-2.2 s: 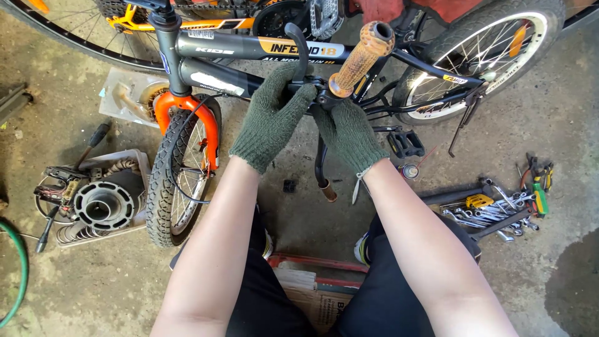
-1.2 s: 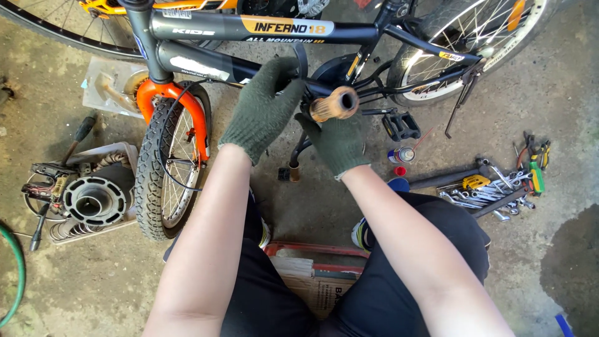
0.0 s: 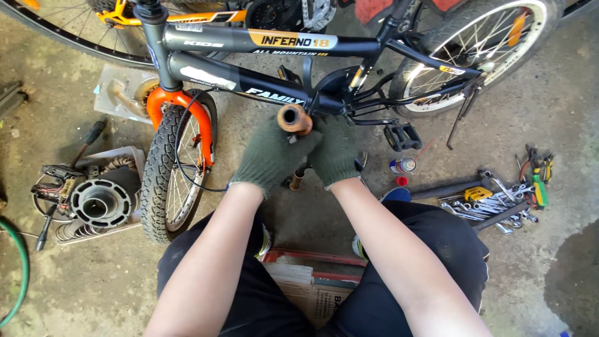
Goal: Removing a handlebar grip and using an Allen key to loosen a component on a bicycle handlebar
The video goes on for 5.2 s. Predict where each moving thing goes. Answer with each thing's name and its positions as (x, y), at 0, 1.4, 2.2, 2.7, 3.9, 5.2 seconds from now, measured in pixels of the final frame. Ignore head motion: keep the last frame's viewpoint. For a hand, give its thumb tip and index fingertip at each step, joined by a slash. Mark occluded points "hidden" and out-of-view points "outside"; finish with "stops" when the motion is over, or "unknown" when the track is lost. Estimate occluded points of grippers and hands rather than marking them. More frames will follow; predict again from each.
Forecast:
black handlebar with orange grips and brake lever: (301, 125) (296, 122) (307, 112) (304, 118) (305, 115) (331, 111)
left hand: (320, 140)/(295, 117) (306, 130)/(292, 113) (304, 121)/(293, 86) (303, 142)/(293, 67) (339, 116)/(305, 101) (310, 126)/(298, 60)
right hand: (300, 126)/(307, 118) (309, 140)/(309, 132) (301, 134)/(313, 108) (314, 136)/(308, 117) (306, 132)/(305, 116) (329, 118)/(327, 105)

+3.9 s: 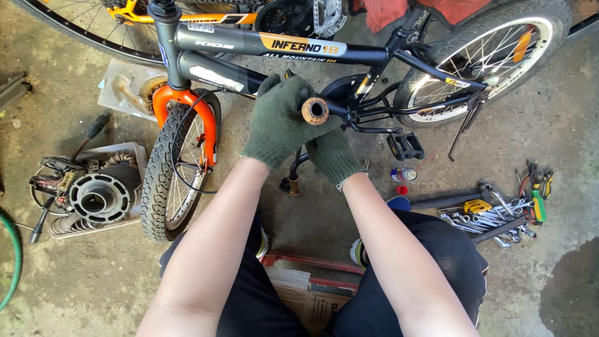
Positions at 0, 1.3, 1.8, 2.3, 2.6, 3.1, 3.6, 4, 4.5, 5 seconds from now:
black handlebar with orange grips and brake lever: (310, 117) (336, 114) (331, 129) (333, 128) (321, 132) (323, 132) (326, 133) (326, 128) (320, 131) (316, 143)
left hand: (344, 119)/(312, 103) (315, 128)/(306, 63) (318, 114)/(319, 82) (315, 102)/(321, 71) (314, 104)/(325, 81) (318, 104)/(327, 81) (321, 102)/(327, 81) (316, 98)/(322, 76) (323, 155)/(317, 83) (332, 150)/(338, 128)
right hand: (309, 134)/(309, 119) (333, 121)/(332, 108) (332, 146)/(334, 121) (326, 144)/(330, 127) (312, 149)/(311, 121) (320, 151)/(318, 119) (321, 153)/(320, 128) (319, 144)/(320, 126) (315, 136)/(315, 121) (308, 147)/(306, 130)

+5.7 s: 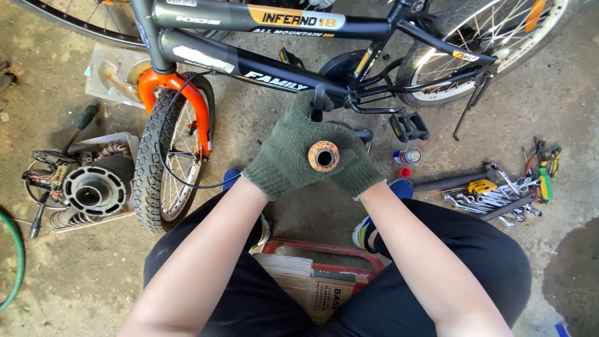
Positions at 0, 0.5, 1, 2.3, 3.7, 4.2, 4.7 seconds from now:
black handlebar with orange grips and brake lever: (323, 154) (311, 144) (304, 129) (297, 151) (308, 177) (292, 172) (290, 173)
left hand: (347, 160)/(349, 133) (325, 149)/(338, 127) (327, 141)/(335, 126) (309, 160)/(310, 115) (323, 186)/(301, 126) (304, 173)/(296, 129) (299, 191)/(282, 136)
right hand: (309, 158)/(304, 131) (399, 105)/(397, 102) (338, 161)/(341, 159) (322, 167)/(326, 159) (319, 151)/(321, 146) (315, 151)/(316, 144) (314, 171)/(312, 163)

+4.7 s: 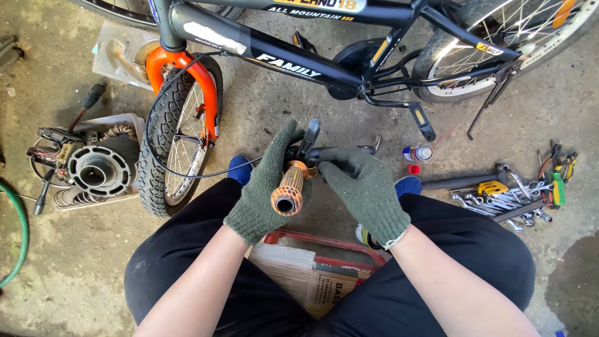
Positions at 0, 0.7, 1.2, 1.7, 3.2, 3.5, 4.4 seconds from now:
black handlebar with orange grips and brake lever: (299, 165) (310, 163) (316, 162) (319, 165) (326, 166) (322, 165) (317, 168)
left hand: (307, 184)/(293, 125) (318, 171)/(304, 125) (307, 168)/(302, 144) (308, 165)/(301, 140) (318, 174)/(307, 144) (315, 166)/(305, 143) (308, 170)/(301, 140)
right hand: (325, 165)/(323, 155) (325, 161)/(322, 155) (327, 160)/(326, 150) (335, 161)/(330, 158) (337, 181)/(333, 160) (334, 167)/(330, 156) (322, 163)/(321, 158)

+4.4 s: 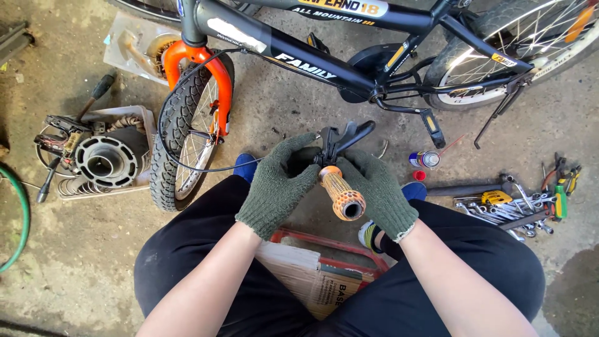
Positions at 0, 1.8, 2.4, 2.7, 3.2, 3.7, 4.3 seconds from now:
black handlebar with orange grips and brake lever: (328, 169) (327, 151) (330, 158) (327, 170) (324, 154) (328, 163) (319, 151)
long silver Allen key: hidden hidden hidden hidden hidden (388, 187) (371, 163)
left hand: (320, 171)/(314, 141) (336, 177)/(317, 103) (351, 177)/(334, 119) (345, 190)/(341, 135) (343, 155)/(339, 120) (347, 164)/(341, 120) (339, 156)/(332, 125)
right hand: (334, 164)/(332, 160) (325, 169)/(323, 152) (331, 155)/(332, 121) (334, 162)/(347, 140) (337, 151)/(358, 137) (388, 131)/(389, 118) (364, 175)/(369, 163)

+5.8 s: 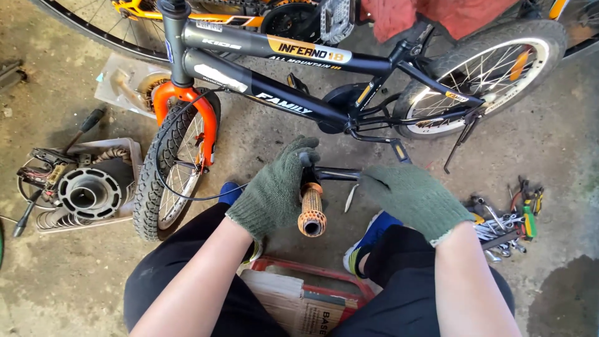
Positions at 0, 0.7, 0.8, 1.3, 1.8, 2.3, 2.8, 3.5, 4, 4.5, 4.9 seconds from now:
black handlebar with orange grips and brake lever: (312, 183) (312, 181) (312, 180) (313, 182) (309, 185) (301, 174) (293, 171) (299, 176) (291, 165) (297, 167) (298, 170)
long silver Allen key: (354, 179) (348, 176) (349, 176) (349, 175) (344, 173) (346, 160) (341, 165) (343, 164) (344, 161) (352, 168) (350, 159)
left hand: (324, 188)/(319, 154) (328, 189)/(322, 146) (327, 186)/(322, 143) (329, 188)/(327, 144) (322, 186)/(325, 151) (320, 183)/(309, 141) (315, 176)/(297, 136) (315, 183)/(307, 147) (316, 178)/(301, 139) (315, 170)/(301, 136) (319, 174)/(305, 138)
right hand: (366, 183)/(368, 179) (372, 184)/(367, 174) (384, 190)/(365, 177) (380, 190)/(361, 180) (364, 189)/(353, 182) (393, 145)/(384, 140) (381, 175)/(382, 153) (401, 137)/(384, 145) (371, 163)/(380, 137) (381, 178)/(378, 169) (377, 162)/(376, 157)

